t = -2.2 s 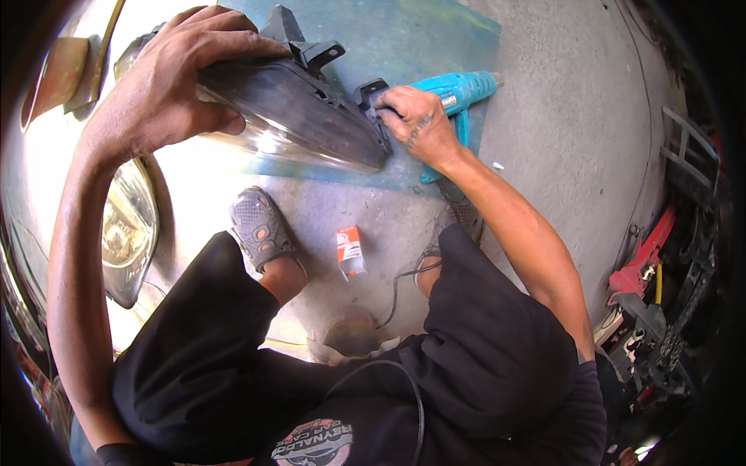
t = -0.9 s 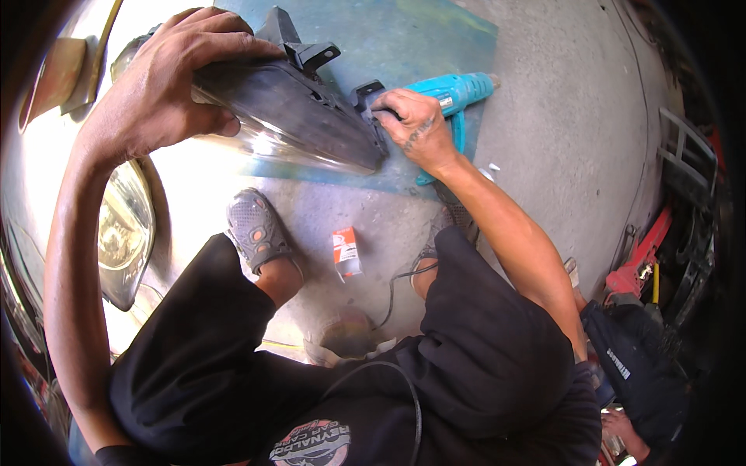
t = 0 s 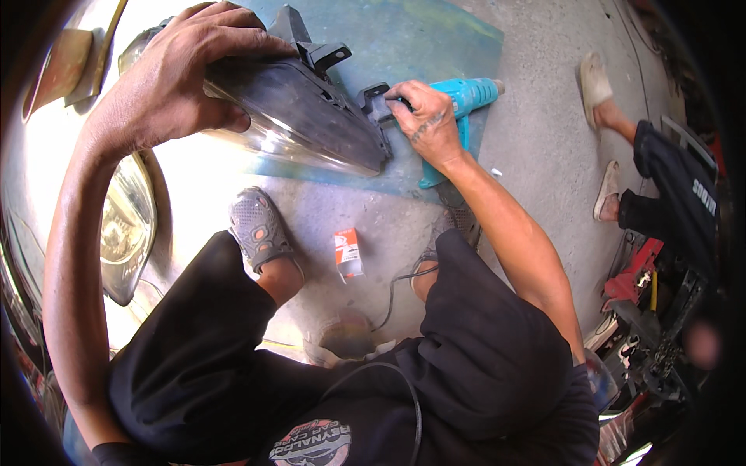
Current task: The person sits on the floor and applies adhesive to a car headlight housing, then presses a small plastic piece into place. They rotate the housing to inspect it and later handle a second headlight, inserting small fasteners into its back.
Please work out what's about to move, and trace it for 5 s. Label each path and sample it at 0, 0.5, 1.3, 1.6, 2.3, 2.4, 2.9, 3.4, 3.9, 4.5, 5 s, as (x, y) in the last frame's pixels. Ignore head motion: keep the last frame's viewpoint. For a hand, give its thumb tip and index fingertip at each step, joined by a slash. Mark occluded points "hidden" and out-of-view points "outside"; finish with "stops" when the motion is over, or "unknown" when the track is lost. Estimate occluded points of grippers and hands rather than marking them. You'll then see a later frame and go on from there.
black car headlight housing: (280, 104) (286, 100) (286, 100) (284, 100) (314, 112) (310, 112) (297, 103) (285, 101) stops
small white glue bottle: (489, 182) (489, 182) (489, 182) (489, 182) (489, 182) (489, 182) (500, 180) (429, 131) (410, 130) stops
small dark plastic piece: (400, 101) (394, 111) (378, 117) (386, 113) (535, 182) hidden hidden hidden hidden hidden hidden
left hand: (216, 116)/(285, 48) (213, 116)/(278, 46) (211, 123)/(276, 48) (214, 122)/(276, 50) (206, 127)/(262, 47) (204, 127)/(262, 47) (212, 123)/(276, 48) (214, 116)/(276, 48) stops
right hand: (394, 105)/(392, 97) (387, 112)/(386, 105) (379, 120)/(376, 113) (382, 115)/(381, 107) (520, 182)/(530, 170) (498, 194)/(509, 180) (487, 183)/(496, 176) (429, 142)/(437, 128) (413, 148)/(423, 130) (410, 147)/(420, 131) (411, 149)/(417, 131)

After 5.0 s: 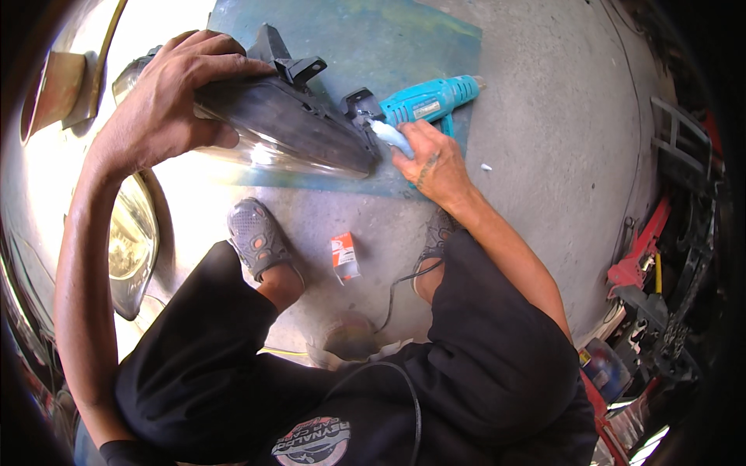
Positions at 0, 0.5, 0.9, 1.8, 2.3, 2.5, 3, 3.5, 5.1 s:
black car headlight housing: (266, 115) (266, 115) (266, 115) (266, 115) (266, 115) (265, 114) (266, 115) (266, 115) (293, 121)
small white glue bottle: (392, 136) (387, 136) (385, 135) (385, 137) (386, 140) (387, 136) (392, 124) (391, 125) (505, 149)
right hand: (397, 151)/(401, 132) (393, 154)/(401, 138) (391, 153)/(400, 136) (391, 154)/(400, 139) (391, 157)/(400, 141) (391, 151)/(400, 137) (394, 138)/(405, 128) (394, 138)/(405, 127) (499, 153)/(507, 148)

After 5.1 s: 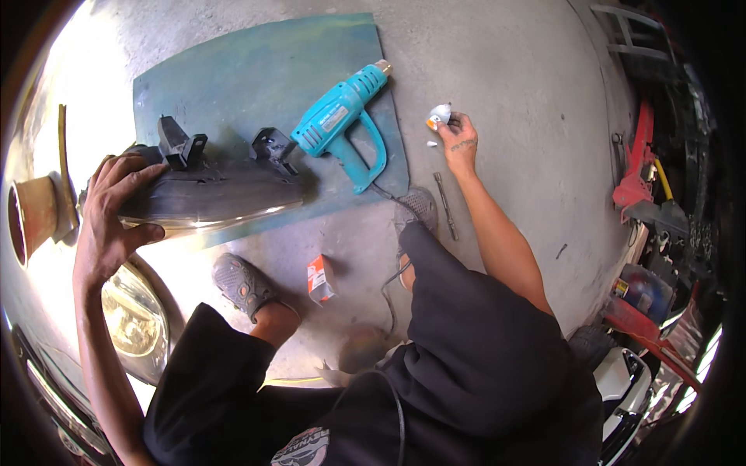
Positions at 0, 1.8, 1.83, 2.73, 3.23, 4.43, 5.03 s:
black car headlight housing: (205, 189) (173, 224) (171, 226) (149, 250) (150, 242) (196, 288) (176, 349)
small white glue bottle: (439, 116) (423, 120) (423, 120) (423, 120) (423, 120) (423, 120) hidden
left hand: (149, 238)/(155, 166) (87, 230)/(101, 234) (86, 230)/(99, 233) (51, 289)/(51, 276) (53, 269)/(54, 252) (152, 383)/(130, 365) (173, 453)/(137, 409)
right hand: (437, 123)/(445, 115) (250, 248)/(252, 186) (251, 249)/(259, 187) (242, 219)/(231, 214) (243, 222)/(239, 211) (282, 216)/(263, 222) (389, 135)/(320, 115)

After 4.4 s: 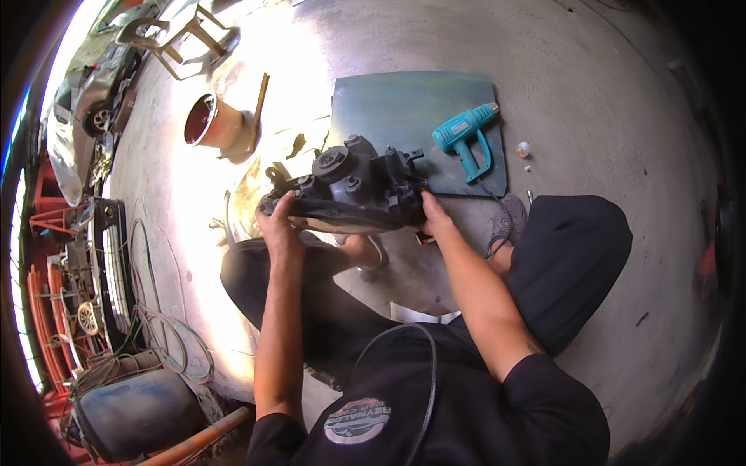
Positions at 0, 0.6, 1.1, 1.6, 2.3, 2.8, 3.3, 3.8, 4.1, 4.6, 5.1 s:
black car headlight housing: (346, 189) (351, 139) (434, 135) (444, 137) (454, 134) (459, 133) (463, 157) (455, 164) (458, 175) (455, 182) (451, 185)
left hand: (291, 192)/(275, 190) (266, 219)/(268, 193) (305, 195)/(331, 172) (315, 210)/(331, 175) (326, 234)/(338, 176) (315, 224)/(344, 183) (313, 200)/(371, 191) (339, 212)/(367, 206) (349, 212)/(377, 199) (353, 215)/(371, 205) (355, 221)/(372, 217)
right hand: (418, 189)/(403, 192) (463, 87)/(445, 88) (586, 107)/(563, 91) (601, 120)/(572, 100) (591, 112)/(567, 95) (590, 111)/(570, 89) (580, 109)/(554, 94) (557, 106)/(533, 95) (550, 105)/(526, 98) (534, 101)/(516, 95) (537, 101)/(516, 94)

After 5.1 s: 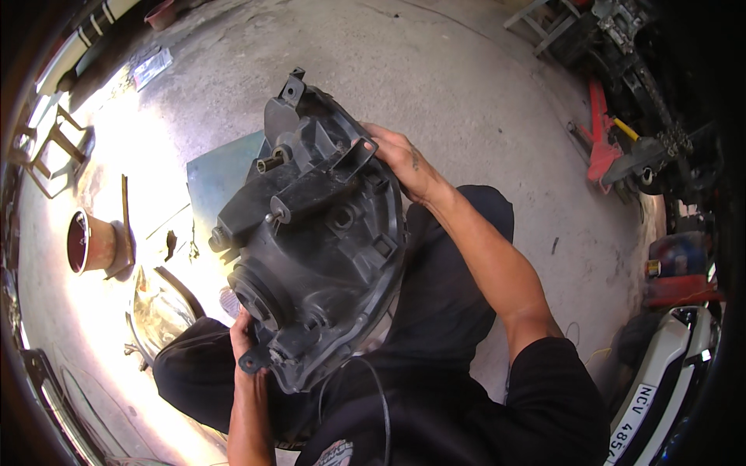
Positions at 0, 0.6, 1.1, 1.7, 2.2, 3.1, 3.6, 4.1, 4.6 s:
black car headlight housing: (312, 239) (317, 245) (319, 247) (322, 262) (317, 256) (323, 235) (303, 251) (304, 249) (298, 249)
left hand: (245, 305)/(259, 294) (247, 303)/(261, 289) (252, 304)/(265, 284) (252, 299)/(268, 287) (251, 299)/(263, 280) (250, 299)/(253, 272) (220, 286)/(253, 276) (198, 281)/(248, 257) (203, 285)/(247, 263)
right hand: (362, 132)/(344, 130) (370, 138)/(346, 137) (372, 137)/(347, 141) (385, 138)/(366, 148) (387, 140)/(368, 153) (406, 133)/(387, 137) (381, 146)/(360, 151) (375, 144)/(351, 146) (367, 153)/(346, 147)

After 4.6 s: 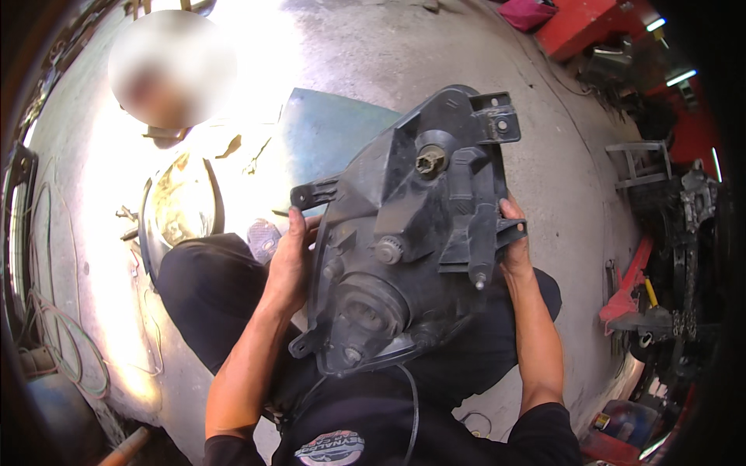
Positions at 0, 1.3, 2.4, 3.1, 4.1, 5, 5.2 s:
black car headlight housing: (404, 236) (409, 237) (410, 232) (412, 230) (394, 238) (393, 246) (391, 230)
left hand: (292, 211)/(334, 216) (331, 265)/(327, 234) (328, 267)/(316, 231) (328, 267)/(315, 228) (299, 264)/(305, 243) (276, 239)/(298, 241) (258, 219)/(297, 207)
right hand: (510, 201)/(483, 181) (507, 147)/(472, 144) (519, 155)/(479, 146) (523, 160)/(483, 143) (483, 169)/(459, 157) (481, 187)/(469, 163) (493, 181)/(474, 164)

